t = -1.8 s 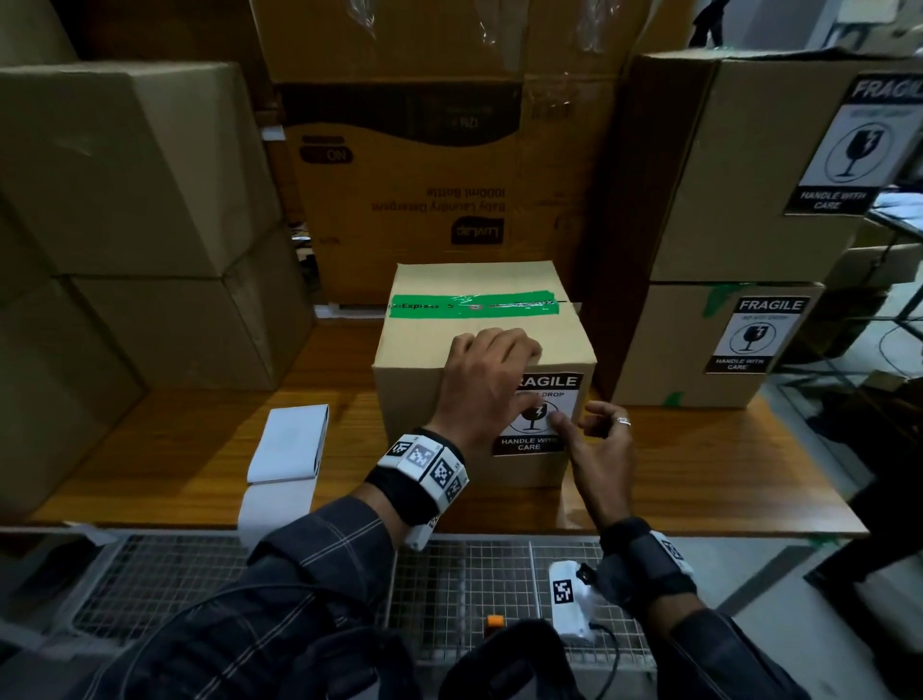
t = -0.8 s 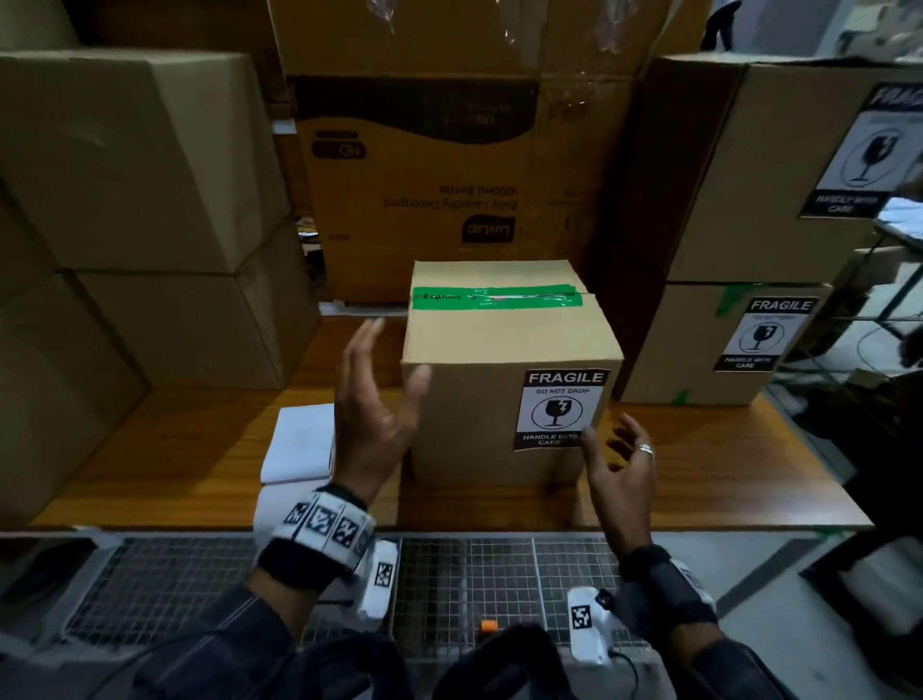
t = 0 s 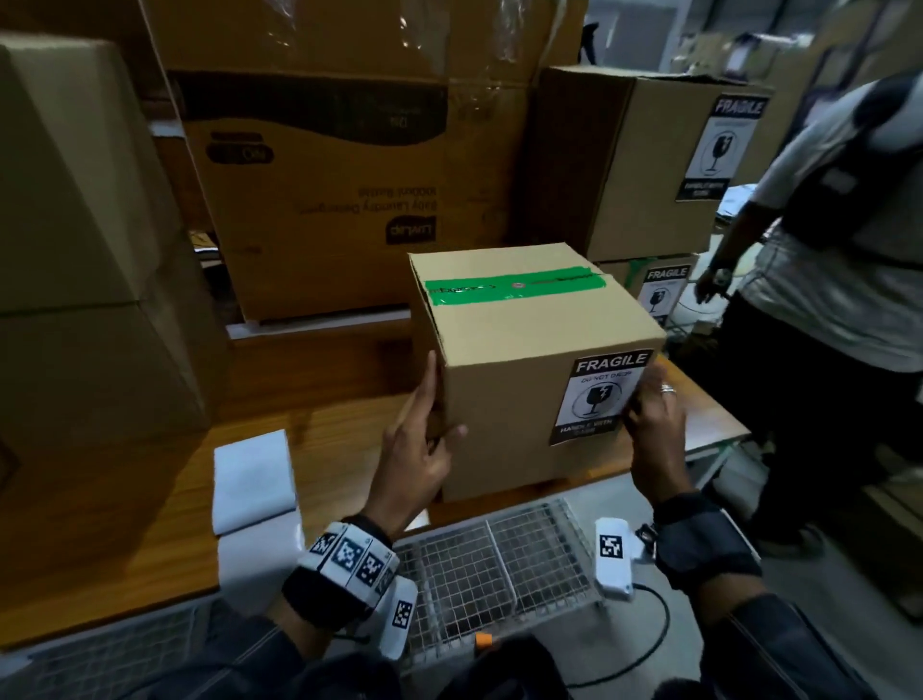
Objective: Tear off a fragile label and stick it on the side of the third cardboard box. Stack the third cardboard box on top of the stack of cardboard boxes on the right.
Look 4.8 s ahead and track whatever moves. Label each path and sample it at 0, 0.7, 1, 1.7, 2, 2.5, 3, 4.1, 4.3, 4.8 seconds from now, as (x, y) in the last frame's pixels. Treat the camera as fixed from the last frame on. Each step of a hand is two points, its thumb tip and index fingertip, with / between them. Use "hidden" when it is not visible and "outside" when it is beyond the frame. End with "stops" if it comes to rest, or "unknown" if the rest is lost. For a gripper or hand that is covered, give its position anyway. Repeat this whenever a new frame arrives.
cardboard box with green tape: (526, 364) (676, 369) (676, 361) (678, 361) (669, 359) (638, 364) stops
cardboard box with clear tape: (72, 180) (72, 180) (72, 180) (72, 180) (72, 180) (72, 180) (72, 180) (72, 180) (72, 180) outside
left hand: (464, 426)/(424, 355) (627, 415)/(607, 344) (653, 411)/(638, 344) (677, 408)/(662, 346) (670, 404)/(656, 339) (567, 428)/(536, 381) (284, 507)/(275, 480) outside outside outside
right hand: (657, 363)/(615, 365) (834, 363)/(772, 374) (819, 348)/(776, 359) (828, 339)/(787, 348) (809, 338)/(782, 343) (746, 438)/(737, 441) (477, 495)/(480, 507) (87, 242)/(128, 198) (112, 242)/(143, 202) (100, 248)/(123, 172)

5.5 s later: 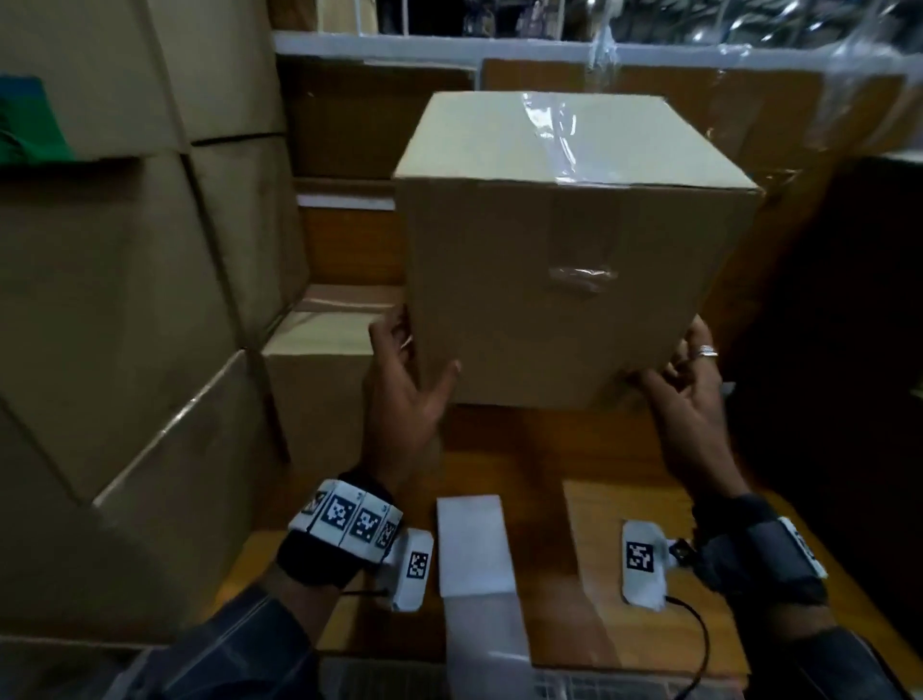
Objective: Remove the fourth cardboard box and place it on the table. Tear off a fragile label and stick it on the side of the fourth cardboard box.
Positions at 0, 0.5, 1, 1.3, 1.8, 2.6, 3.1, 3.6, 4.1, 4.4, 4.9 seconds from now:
cardboard box with clear tape: (565, 253) (696, 432) (701, 478) (697, 474) (697, 461) stops
folded white strip of labels: (477, 567) (477, 567) (477, 567) (477, 567) (477, 567) (445, 595) (462, 538) (470, 535) (474, 541) stops
left hand: (459, 365)/(406, 313) (643, 525)/(573, 447) (678, 572)/(617, 498) (666, 583)/(611, 509) (508, 644)/(502, 626) (426, 699)/(437, 670) (427, 686)/(435, 657) (410, 688)/(413, 664) (388, 682)/(385, 666) (400, 695)/(400, 696) (410, 697)/(417, 680)
right hand: (631, 361)/(673, 302) (798, 531)/(832, 474) (796, 582)/(835, 519) (787, 604)/(824, 528) outside (458, 654)/(449, 607) (498, 483)/(492, 482) (507, 498)/(518, 491) (427, 664)/(423, 655) (443, 693)/(431, 670) (423, 696)/(429, 669)

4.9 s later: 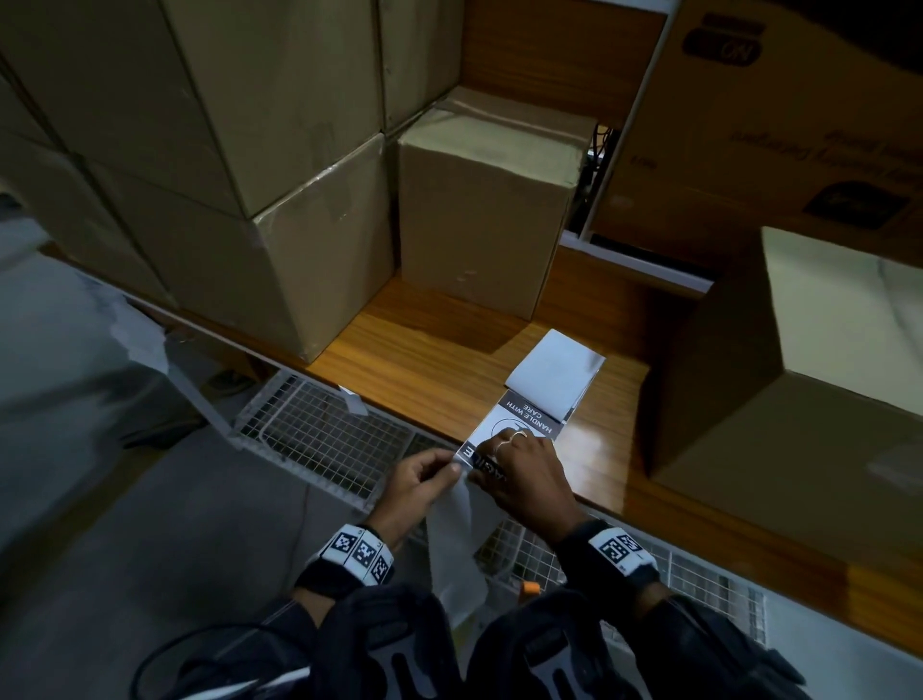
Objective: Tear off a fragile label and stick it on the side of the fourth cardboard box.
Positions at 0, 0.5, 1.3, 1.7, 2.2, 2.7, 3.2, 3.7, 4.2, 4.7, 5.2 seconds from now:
folded white strip of labels: (542, 391) (538, 392) (521, 397) (551, 372) stops
fragile label sticker: (508, 432) (492, 432) (583, 341) (557, 328) (582, 414) (625, 492) (791, 516) (878, 546) outside (856, 552) (791, 464)
left hand: (457, 468)/(466, 461) (450, 470)/(457, 464) (433, 465)/(438, 457) (486, 404)/(496, 404) (556, 390)/(558, 394) (642, 462)/(635, 456) (735, 444)/(725, 457) (866, 550)/(857, 519) outside/(916, 535) (871, 413)/(862, 400) (824, 379)/(812, 355)
right hand: (468, 472)/(477, 458) (498, 434)/(503, 447) (634, 315)/(631, 313) (588, 354)/(584, 353) (555, 502)/(562, 469) (685, 475)/(714, 441) (874, 541)/(854, 522) (900, 626)/(891, 589) outside (922, 576)/(905, 561) (841, 484)/(833, 471)

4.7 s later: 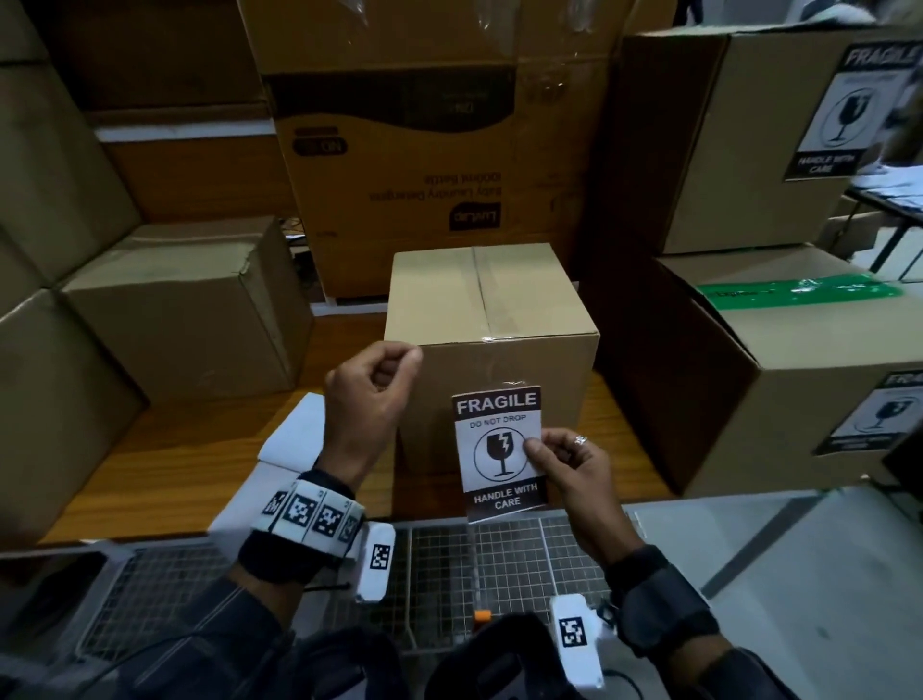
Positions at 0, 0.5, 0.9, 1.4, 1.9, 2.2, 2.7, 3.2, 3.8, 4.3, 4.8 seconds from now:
fragile label sticker: (499, 452) (431, 412) (426, 412) (428, 409) (429, 409) (428, 408) (427, 403) (427, 403) (429, 399) stops
left hand: (415, 356)/(416, 350) (391, 346)/(393, 333) (401, 359)/(405, 342) (399, 355)/(403, 341) (399, 357)/(403, 341) (400, 356)/(406, 343) (401, 357)/(403, 343) (399, 354)/(405, 344) (402, 354)/(406, 342) (403, 355)/(405, 344) (434, 361)/(417, 333)
right hand: (533, 446)/(530, 441) (465, 410)/(465, 403) (463, 407)/(465, 403) (464, 405)/(465, 399) (464, 405)/(465, 398) (464, 402)/(466, 396) (462, 402)/(467, 398) (454, 412)/(472, 398) (458, 442)/(477, 424) (463, 439)/(476, 424) (465, 435)/(476, 421)

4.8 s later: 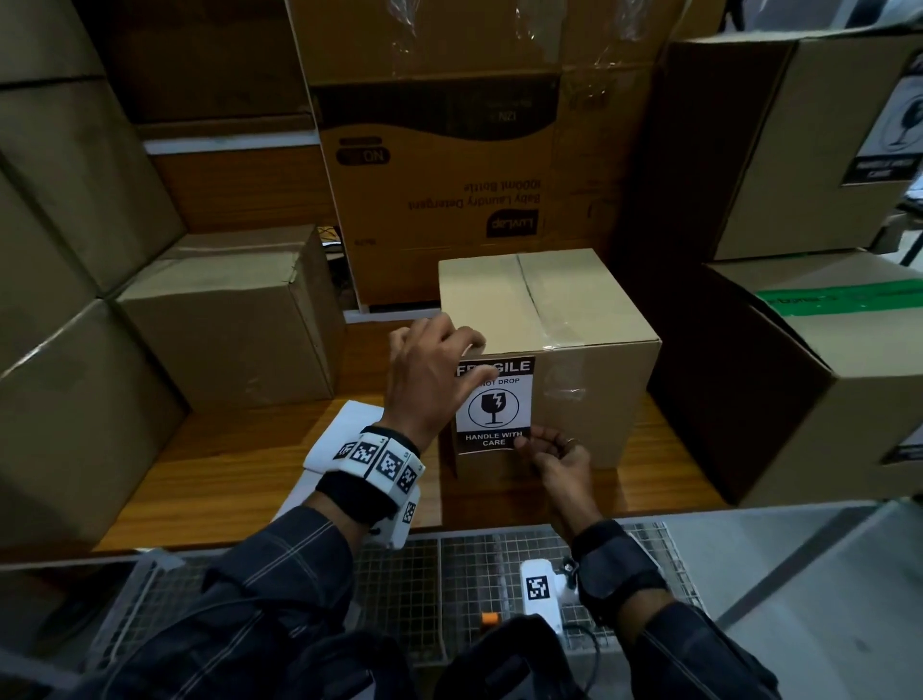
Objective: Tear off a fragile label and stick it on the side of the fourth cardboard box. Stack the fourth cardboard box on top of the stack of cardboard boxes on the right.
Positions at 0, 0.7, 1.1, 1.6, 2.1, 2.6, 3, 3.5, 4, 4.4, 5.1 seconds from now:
cardboard box with clear tape: (545, 358) (545, 358) (545, 358) (545, 358) (539, 359) (523, 354) (583, 244) (804, 158) (907, 164) (874, 202) (826, 215)
fragile label sticker: (495, 404) (495, 401) (495, 399) (496, 396) (493, 395) (481, 392) (529, 281) (786, 138) outside outside outside
left hand: (495, 370)/(477, 343) (488, 382)/(476, 345) (485, 378)/(478, 341) (457, 407)/(423, 353) (477, 438)/(450, 405) (454, 455)/(444, 422) (478, 364)/(467, 313) (642, 301)/(633, 218) (859, 291)/(840, 220) (916, 307)/(902, 229) (909, 326)/(864, 256)
right hand: (519, 444)/(529, 430) (517, 436)/(546, 427) (520, 427)/(548, 428) (607, 436)/(629, 427) (609, 428)/(624, 397) (610, 431)/(616, 403) (676, 353)/(697, 324) outside outside outside outside

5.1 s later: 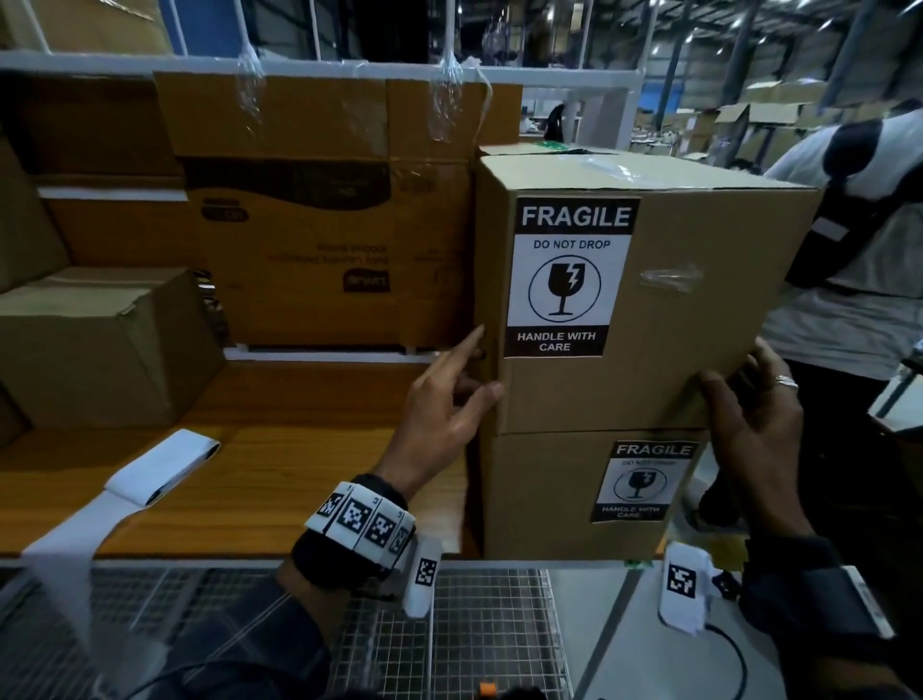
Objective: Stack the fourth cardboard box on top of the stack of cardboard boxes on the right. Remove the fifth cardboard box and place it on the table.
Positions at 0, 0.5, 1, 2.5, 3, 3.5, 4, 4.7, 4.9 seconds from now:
cardboard box with clear tape: (627, 296) (512, 298) stops
smaller creased cardboard box: (104, 346) (104, 346) (104, 346) (112, 344) (133, 316) (245, 340) (296, 379) stops
left hand: (498, 383)/(476, 323) (310, 444)/(316, 406) outside (1, 333)/outside outside (126, 340)/(115, 316) (189, 383)/(182, 359) (131, 455)/(130, 430) (79, 493)/(82, 471)
right hand: (709, 374)/(739, 335) (496, 471)/(496, 452) (197, 510)/(180, 495) (117, 338)/(122, 300) (143, 321)/(150, 288) (255, 348)/(266, 305) (331, 384)/(341, 343) (339, 469)/(366, 437) (296, 521)/(290, 502)

